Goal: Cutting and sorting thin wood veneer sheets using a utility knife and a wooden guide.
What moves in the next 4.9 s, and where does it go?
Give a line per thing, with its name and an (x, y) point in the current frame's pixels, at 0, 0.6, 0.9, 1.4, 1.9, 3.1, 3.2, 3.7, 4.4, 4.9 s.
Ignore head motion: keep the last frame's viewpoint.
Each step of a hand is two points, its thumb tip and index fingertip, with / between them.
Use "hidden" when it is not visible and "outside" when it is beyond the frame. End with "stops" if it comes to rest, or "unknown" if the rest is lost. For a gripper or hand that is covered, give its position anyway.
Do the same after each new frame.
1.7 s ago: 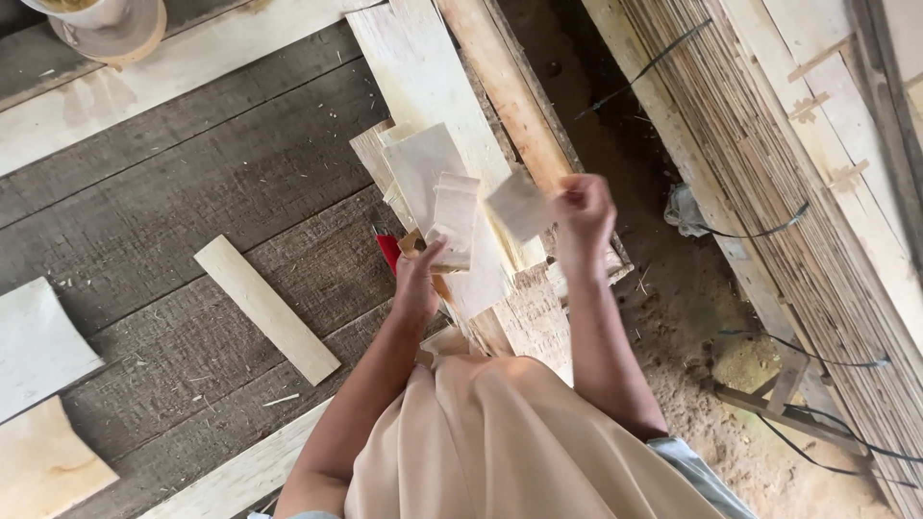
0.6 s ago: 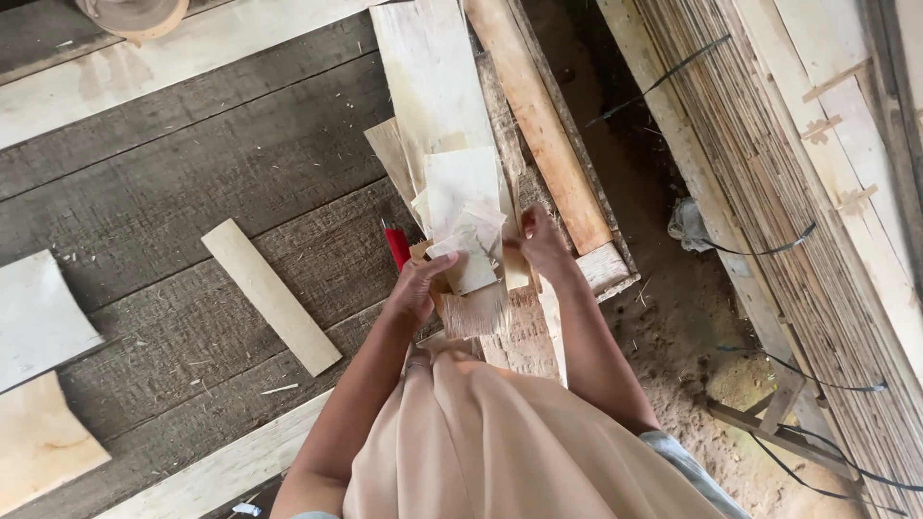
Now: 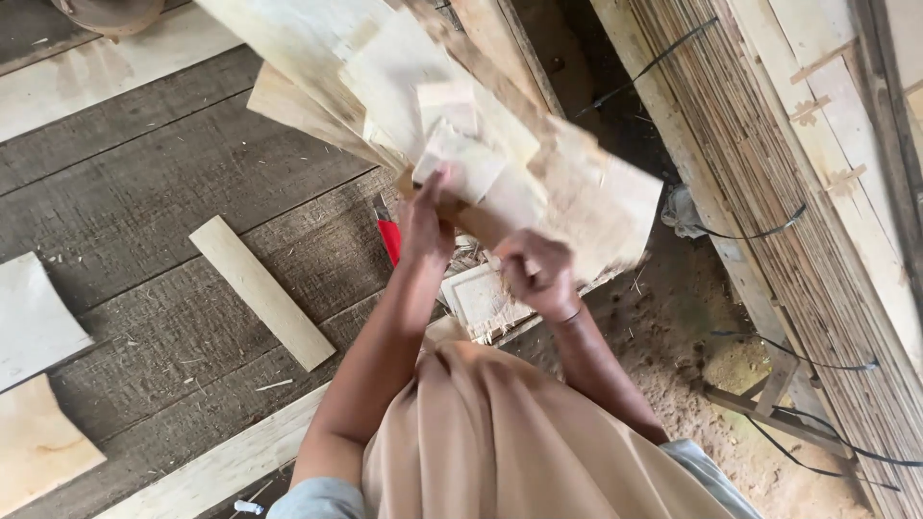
bunch of veneer offcuts: (450, 144) (442, 179) (430, 225) (444, 237) (438, 264) (457, 265) (456, 263) (470, 256) (457, 251) (498, 198)
long pale yellowish veneer sheet: (325, 50) (394, 94) stops
pinkish veneer sheet with ragged end: (325, 112) (367, 152) stops
left hand: (444, 163)/(426, 159) (432, 205)/(417, 201) (427, 242)/(431, 243) (440, 254)/(430, 253) (431, 289)/(421, 286) (461, 285)/(450, 291) (464, 283)/(445, 284) (470, 277)/(450, 272) (463, 268)/(438, 255) (519, 199)/(483, 193)
right hand: (509, 250)/(497, 260) (533, 232)/(518, 228) (534, 244)/(524, 220) (530, 229)/(512, 216) (504, 218)/(494, 215) (505, 237)/(524, 224) (502, 244)/(518, 228) (503, 236)/(510, 235) (500, 264)/(502, 228) (534, 200)/(529, 167)

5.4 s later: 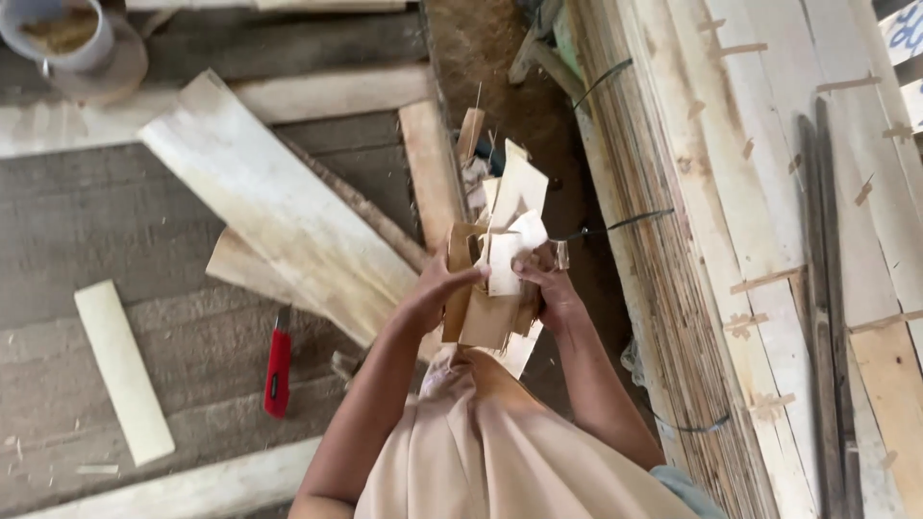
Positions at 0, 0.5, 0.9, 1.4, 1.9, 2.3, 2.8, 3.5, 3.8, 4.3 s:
bunch of veneer offcuts: (498, 259) (512, 185) (498, 178) (498, 178) (498, 178) (498, 178) (498, 178) hidden hidden hidden
long pale yellowish veneer sheet: (284, 213) (284, 213) (284, 213) (284, 213) (284, 213) (284, 213) (284, 213) (284, 213) (301, 202) (294, 224)
red utility knife: (277, 369) (277, 369) (277, 369) (277, 369) (277, 369) (277, 369) (277, 369) (340, 288) (416, 228) (398, 240)
small veneer scraps: (345, 366) (345, 366) (345, 366) (311, 365) (346, 391) (479, 306) hidden hidden hidden hidden
left hand: (490, 272)/(464, 235) (527, 207)/(492, 189) (446, 293)/(458, 292) (308, 349)/(303, 333) (344, 357)/(348, 341) (457, 310)/(450, 288) (449, 302)/(452, 291) (338, 284)/(330, 283) (341, 288)/(332, 289) (352, 295)/(351, 301)
right hand: (509, 269)/(531, 261) (537, 185)/(558, 196) (450, 273)/(442, 264) (365, 373)/(330, 355) (377, 365)/(380, 357) (483, 286)/(488, 270) (488, 242)/(488, 231) (335, 316)/(341, 287) (414, 250)/(439, 208) (409, 271)/(427, 238)

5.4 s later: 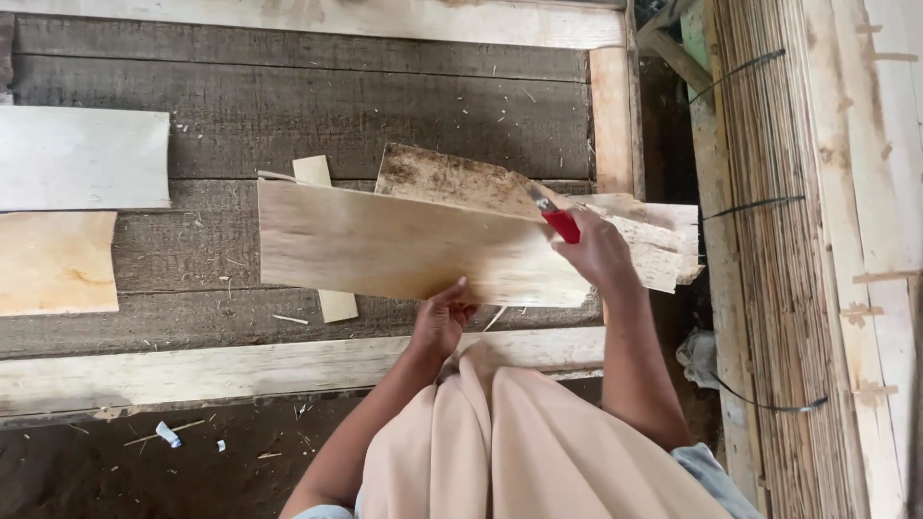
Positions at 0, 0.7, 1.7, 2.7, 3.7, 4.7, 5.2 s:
long pale yellowish veneer sheet: (425, 245) (379, 222) (345, 150) (228, 65) (210, 80) stops
red utility knife: (560, 222) (574, 244) (415, 220) (306, 121) (276, 131) (268, 135) (273, 138)
left hand: (468, 285)/(458, 280) (400, 250)/(409, 251) (329, 190)/(343, 190) (176, 64)/(165, 35) (162, 40)/(143, 5) (150, 34)/(129, 1) (143, 30)/outside
right hand: (555, 247)/(560, 219) (550, 237)/(561, 225) (420, 190)/(423, 206) (300, 97)/(311, 105) (268, 110)/(287, 115) (264, 114)/(278, 122) (268, 116)/(285, 123)

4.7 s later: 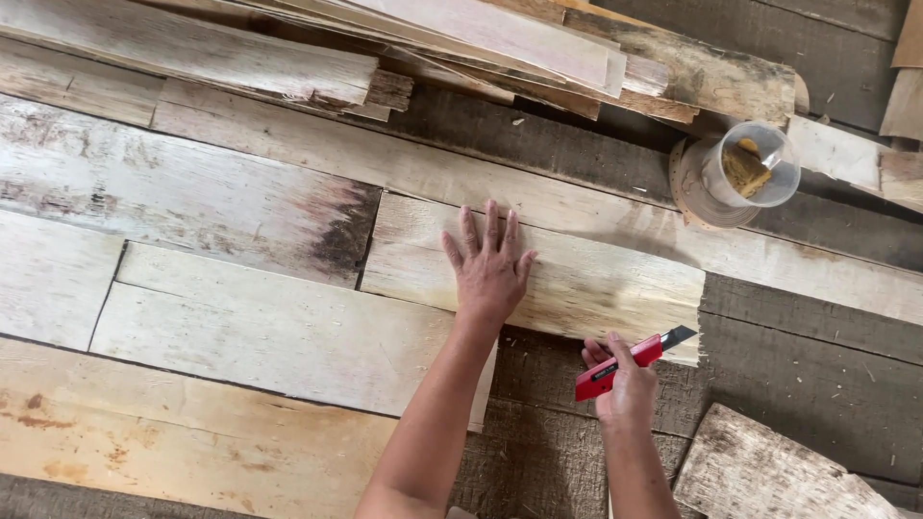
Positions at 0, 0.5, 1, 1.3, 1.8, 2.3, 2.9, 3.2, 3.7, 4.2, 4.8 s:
long pale yellowish veneer sheet: (534, 280) (531, 277) (530, 273) (521, 275) (511, 276) (510, 278) (514, 273) (509, 274) (498, 263) (501, 262) (512, 258)
red utility knife: (625, 365) (622, 364) (631, 368) (635, 392) (584, 280) (599, 301) (650, 308) (688, 320) (639, 307) (580, 282) (593, 282)
left hand: (531, 250)/(509, 211) (530, 247)/(506, 208) (544, 258)/(507, 209) (543, 254)/(517, 214) (532, 261)/(524, 227) (544, 266)/(523, 227) (544, 258)/(520, 220) (544, 252)/(514, 216) (545, 252)/(529, 216) (530, 247)/(521, 215) (544, 251)/(511, 204)
right hand: (613, 337)/(611, 338) (611, 336)/(612, 338) (625, 341)/(626, 350) (625, 358)/(623, 358) (577, 286)/(583, 265) (596, 306)/(600, 286) (641, 296)/(643, 294) (670, 315)/(681, 302) (625, 304)/(638, 290) (574, 291)/(577, 258) (586, 287)/(590, 257)

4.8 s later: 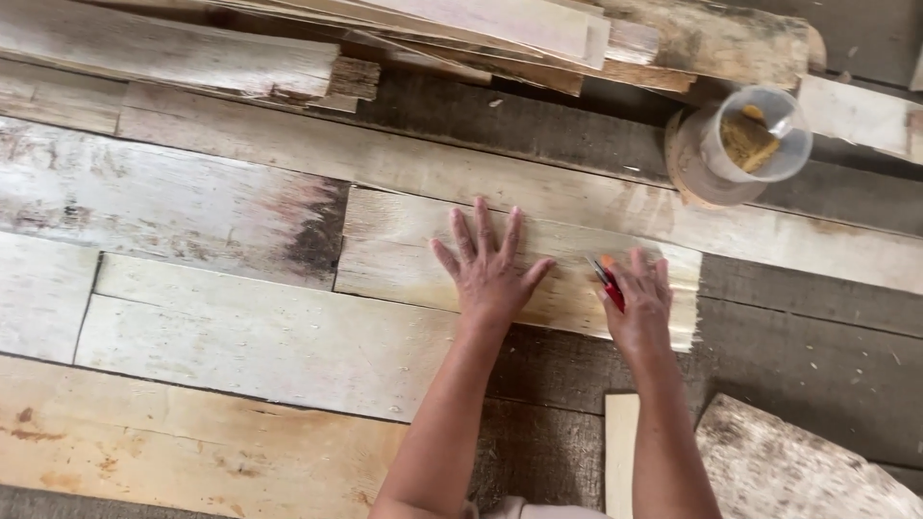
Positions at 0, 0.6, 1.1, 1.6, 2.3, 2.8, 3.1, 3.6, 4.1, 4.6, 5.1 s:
long pale yellowish veneer sheet: (519, 268) (522, 277) (531, 316) stops
brown speckled veneer sheet: (800, 471) (800, 471) (800, 471) (800, 471) outside outside (883, 434) (766, 432) (736, 424) (772, 458) (735, 445)
red utility knife: (610, 288) (627, 324) (621, 472) outside outside outside outside (804, 491) (866, 508) outside outside
flat wooden guide strip: (620, 458) (620, 458) (631, 492) outside outside stops
narrow veneer sliver: hidden hidden hidden hidden hidden hidden hidden (836, 508) outside outside outside
left hand: (552, 262)/(516, 210) (550, 260)/(515, 213) (591, 475)/(585, 453) (604, 501)/(580, 472) (660, 503)/(696, 465) (712, 453)/(705, 441) (585, 401)/(581, 393) (539, 414)/(531, 393) (542, 420)/(515, 394) (568, 417)/(540, 389) (545, 412)/(534, 389)
right hand: (602, 294)/(606, 261) (617, 324)/(626, 303) (608, 488)/(647, 458) outside outside outside (875, 505)/(855, 488) (804, 457)/(808, 453) (866, 477)/(884, 480) (877, 479)/(860, 472) outside

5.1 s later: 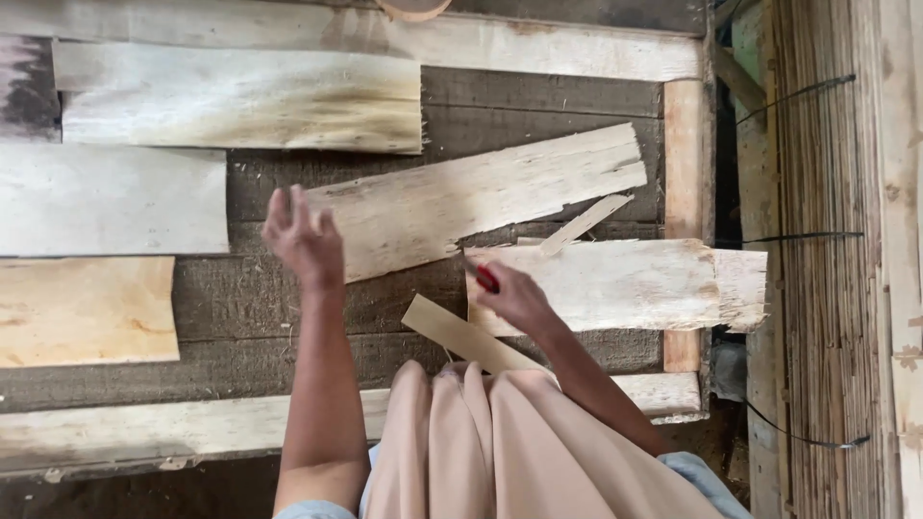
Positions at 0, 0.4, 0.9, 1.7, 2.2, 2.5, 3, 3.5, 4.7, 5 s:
brown speckled veneer sheet: (464, 199) (465, 187) (443, 197) (460, 186) (456, 186) (456, 183) (449, 191) stops
red utility knife: (485, 277) (455, 316) (495, 255) (423, 260) (428, 283) (429, 282) (430, 287) (429, 278) (401, 195) (403, 206)
flat wooden guide strip: (473, 340) (461, 339) (471, 274) (402, 216) (398, 225) (400, 225) (399, 228) (397, 227) (392, 235) (390, 234)
left hand: (327, 210)/(301, 182) (404, 211)/(380, 167) (372, 201)/(371, 187) (395, 247)/(378, 207) (406, 258)/(385, 208) (405, 256)/(384, 207) (378, 291)/(391, 253) (380, 275)/(400, 257) (404, 264)/(385, 201) (402, 265)/(385, 200)
right hand: (474, 292)/(489, 286) (458, 346)/(470, 311) (472, 264)/(492, 255) (413, 284)/(433, 243) (415, 311)/(442, 273) (414, 311)/(439, 272) (417, 312)/(436, 266) (415, 307)/(433, 264) (398, 204)/(409, 197) (402, 224)/(410, 215)

